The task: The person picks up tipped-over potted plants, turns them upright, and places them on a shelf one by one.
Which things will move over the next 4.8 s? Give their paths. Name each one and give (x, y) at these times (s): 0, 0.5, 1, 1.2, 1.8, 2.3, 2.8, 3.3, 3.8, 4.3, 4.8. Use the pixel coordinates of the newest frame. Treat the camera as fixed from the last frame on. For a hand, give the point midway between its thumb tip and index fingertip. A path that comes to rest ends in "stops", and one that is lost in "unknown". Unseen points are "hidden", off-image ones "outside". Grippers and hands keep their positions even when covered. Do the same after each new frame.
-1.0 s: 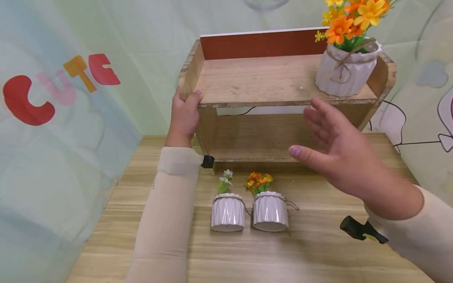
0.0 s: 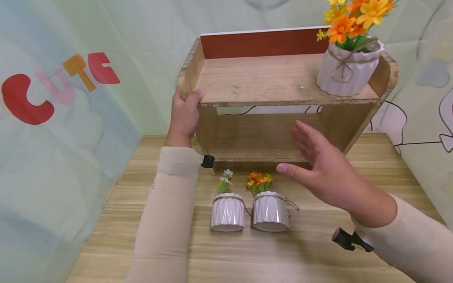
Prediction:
right hand: (277, 143) (273, 152) (273, 158) (272, 161) (270, 166) (268, 171) (264, 176) (260, 184) (260, 185) (270, 188) (273, 192)

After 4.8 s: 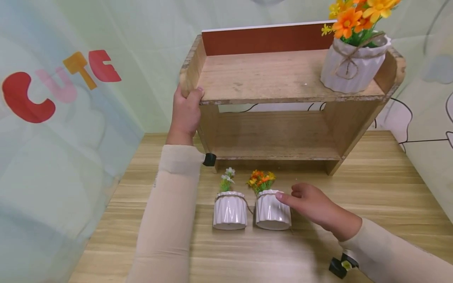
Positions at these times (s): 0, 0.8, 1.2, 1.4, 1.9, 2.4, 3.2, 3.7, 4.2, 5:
white ribbed pot with orange and yellow flowers: (272, 204) (272, 204) (271, 205) (271, 205) (271, 205) (272, 204) (272, 205) (272, 204) (262, 202) (265, 202)
right hand: (275, 191) (276, 204) (273, 209) (273, 207) (268, 202) (267, 201) (266, 201) (266, 201) (270, 195) (261, 200)

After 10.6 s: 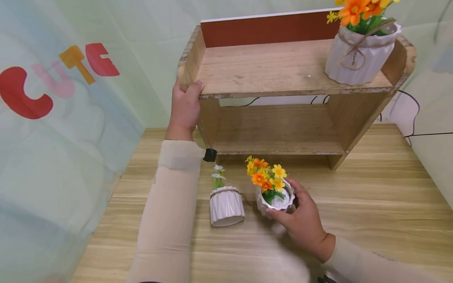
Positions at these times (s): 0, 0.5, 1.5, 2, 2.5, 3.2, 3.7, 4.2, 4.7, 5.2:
white ribbed pot with orange and yellow flowers: (274, 194) (276, 182) (278, 169) (278, 164) (280, 157) (281, 147) (281, 141) (283, 133) (284, 120) (284, 109)
right hand: (266, 193) (266, 182) (268, 167) (267, 162) (270, 156) (271, 145) (270, 138) (271, 131) (273, 118) (272, 107)

